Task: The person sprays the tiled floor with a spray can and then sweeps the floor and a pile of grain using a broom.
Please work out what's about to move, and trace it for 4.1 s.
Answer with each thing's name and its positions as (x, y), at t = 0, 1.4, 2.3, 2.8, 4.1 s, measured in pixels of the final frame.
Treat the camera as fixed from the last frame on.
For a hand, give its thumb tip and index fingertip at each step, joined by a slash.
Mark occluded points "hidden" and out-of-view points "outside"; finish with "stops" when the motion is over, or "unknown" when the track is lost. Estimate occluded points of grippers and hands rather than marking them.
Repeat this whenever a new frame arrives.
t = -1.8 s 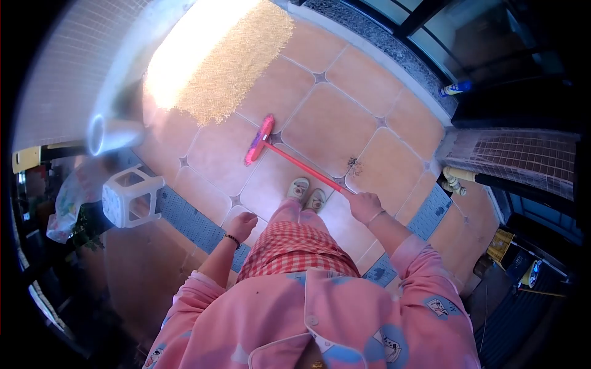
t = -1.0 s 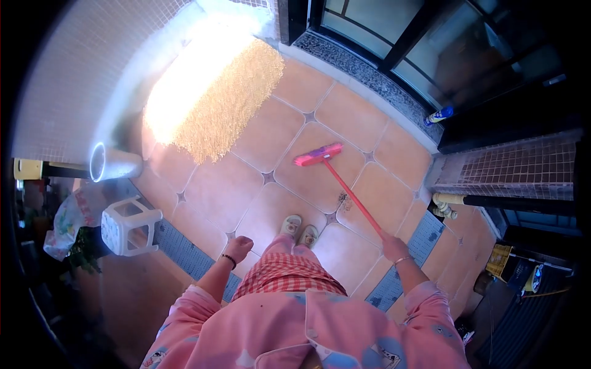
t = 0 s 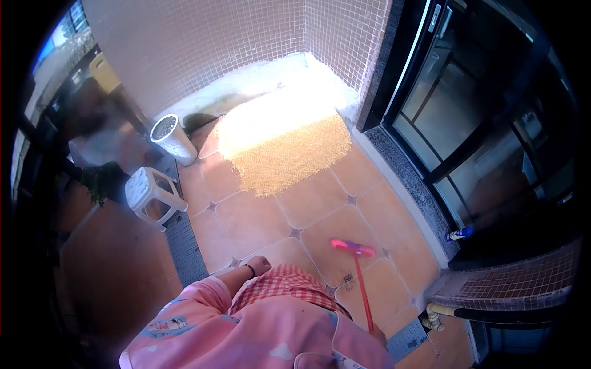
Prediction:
red broom with pink bristles: (361, 281) (256, 95) (199, 15) (193, 74) (198, 103)
left hand: (270, 268)/(268, 267) (219, 228)/(219, 233) (180, 196)/(182, 199) (174, 195)/(175, 198) (172, 204)/(170, 209)
right hand: (369, 333)/(373, 325) (290, 138)/(292, 143) (205, 39)/(208, 43) (199, 114)/(204, 117) (201, 125)/(203, 131)

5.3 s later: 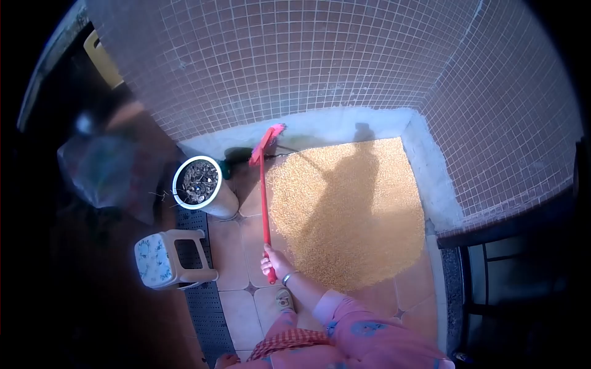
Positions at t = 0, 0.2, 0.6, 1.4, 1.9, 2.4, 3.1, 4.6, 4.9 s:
red broom with pink bristles: (264, 198) (269, 229) (408, 187) (463, 284) (484, 234) (541, 153) (503, 266) (455, 313) (455, 316)
left hand: (237, 354)/(237, 355) (239, 344)/(240, 345) (273, 349)/(271, 349) (315, 325)/(312, 326) (307, 323)/(305, 323) (314, 320)/(311, 319) (318, 313)/(316, 312) (347, 334)/(343, 331) (350, 335)/(346, 333)
right hand: (268, 243)/(267, 254) (296, 274)/(296, 284) (426, 237)/(428, 232) (464, 335)/(467, 324) (480, 307)/(486, 296) (525, 238)/(533, 223) (466, 358)/(476, 350) (463, 345)/(460, 342) (464, 347)/(463, 343)

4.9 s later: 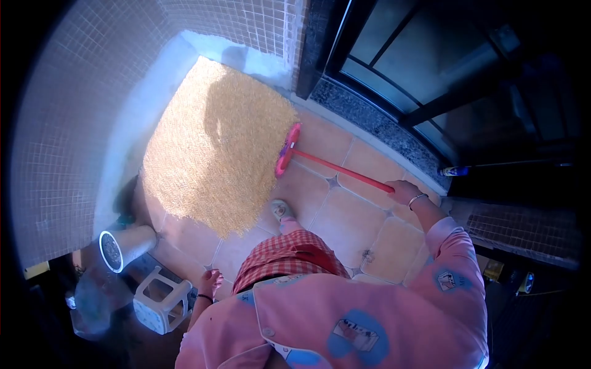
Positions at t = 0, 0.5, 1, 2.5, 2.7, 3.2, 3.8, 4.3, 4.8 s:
red broom with pink bristles: (334, 167) (341, 204) (364, 194) (380, 194) (394, 190) (383, 141) (422, 205) (397, 246) (374, 229)
left hand: (218, 272)/(218, 271) (248, 293)/(248, 293) (299, 293)/(299, 293) (313, 288)/(312, 288) (319, 285)/(318, 285) (321, 285)/(319, 286) (327, 263)/(324, 263) (282, 273)/(280, 271) (275, 293)/(273, 291)
right hand: (390, 194)/(387, 189) (400, 238)/(399, 233) (425, 215)/(422, 212) (435, 210)/(433, 208) (452, 204)/(450, 202) (431, 146)/(430, 144) (457, 244)/(452, 241) (409, 293)/(410, 284) (394, 272)/(393, 263)

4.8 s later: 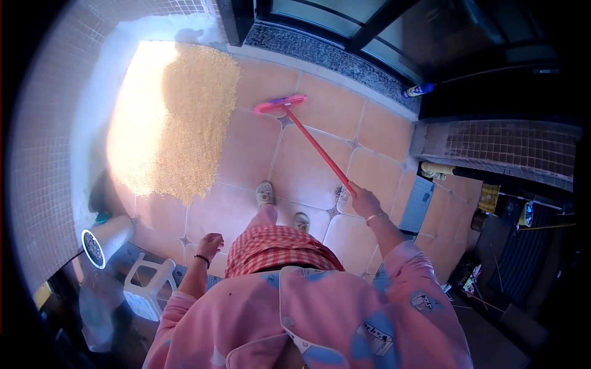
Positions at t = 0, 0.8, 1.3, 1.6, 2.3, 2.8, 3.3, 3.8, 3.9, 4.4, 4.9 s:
red broom with pink bristles: (315, 144) (392, 245) (394, 203) (381, 238) (382, 253) (311, 177) (309, 238) (254, 250) (265, 246) (264, 236) (340, 239)
left hand: (221, 238)/(221, 237) (284, 286)/(282, 282) (268, 293)/(266, 290) (273, 293)/(271, 291) (269, 289)/(267, 287) (261, 306)/(260, 305) (267, 307)/(268, 306) (266, 311)/(267, 310) (264, 311)/(265, 310) (264, 305)/(265, 303) (297, 319)/(297, 317)
right hand: (354, 193)/(351, 183) (425, 280)/(422, 273) (404, 237)/(402, 230) (392, 275)/(392, 268) (392, 291)/(389, 284) (338, 211)/(335, 202) (367, 268)/(361, 256) (317, 256)/(305, 250) (331, 254)/(319, 247) (332, 245)/(323, 237) (394, 246)/(385, 240)

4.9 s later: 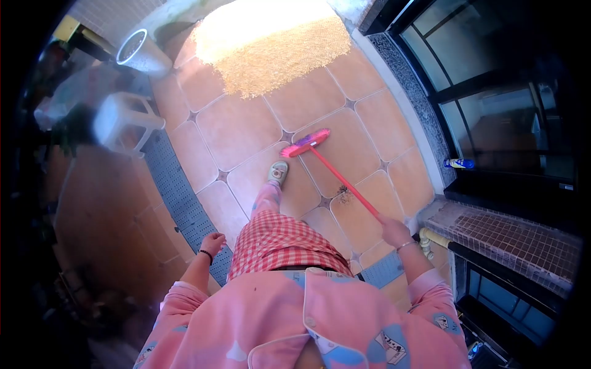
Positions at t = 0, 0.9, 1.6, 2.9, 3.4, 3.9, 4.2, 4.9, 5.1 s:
red broom with pink bristles: (342, 179) (333, 244) (341, 305) (369, 280) (371, 272) (373, 255) (375, 239) (305, 216) (301, 212)
left hand: (224, 236)/(223, 236) (216, 256)/(216, 256) (221, 233)/(220, 233) (223, 245)/(222, 244) (223, 248)/(222, 248) (220, 250)/(219, 249) (218, 252)/(217, 251) (220, 255)/(220, 254) (221, 255)/(221, 255)
right hand: (386, 225)/(380, 215) (375, 293)/(369, 281) (340, 316)/(339, 318) (355, 320)/(354, 318) (359, 309)/(358, 306) (360, 287)/(360, 280) (365, 278)/(366, 270) (327, 272)/(326, 262) (328, 262)/(325, 250)

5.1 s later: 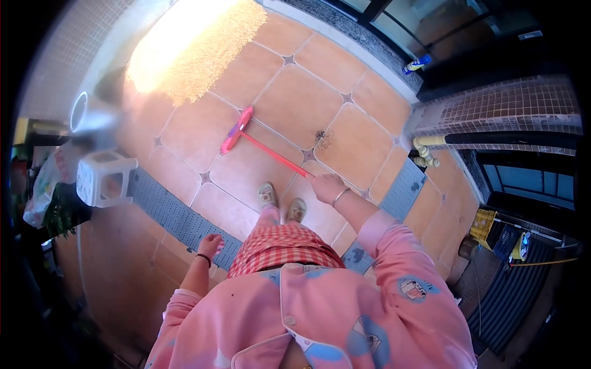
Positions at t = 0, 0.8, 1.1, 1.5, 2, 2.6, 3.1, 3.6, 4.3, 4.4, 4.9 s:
red broom with pink bristles: (269, 151) (343, 234) (352, 197) (299, 183) (264, 124) (275, 46) (251, 14) outside outside outside outside
left hand: (220, 236)/(221, 237) (237, 223)/(235, 223) (233, 227)/(233, 227) (209, 244)/(211, 245) (202, 228)/(204, 229) (193, 136)/(196, 139) (179, 119)/(181, 123) (164, 79)/(166, 83) (192, 50)/(194, 56) (196, 44)/(198, 50) (204, 31)/(205, 37)
right hand: (320, 188)/(312, 179) (373, 279)/(369, 272) (388, 244)/(384, 237) (347, 230)/(342, 217) (315, 175)/(314, 166) (318, 83)/(314, 83) (288, 41)/(289, 45) (277, 13)/(287, 17) outside outside outside

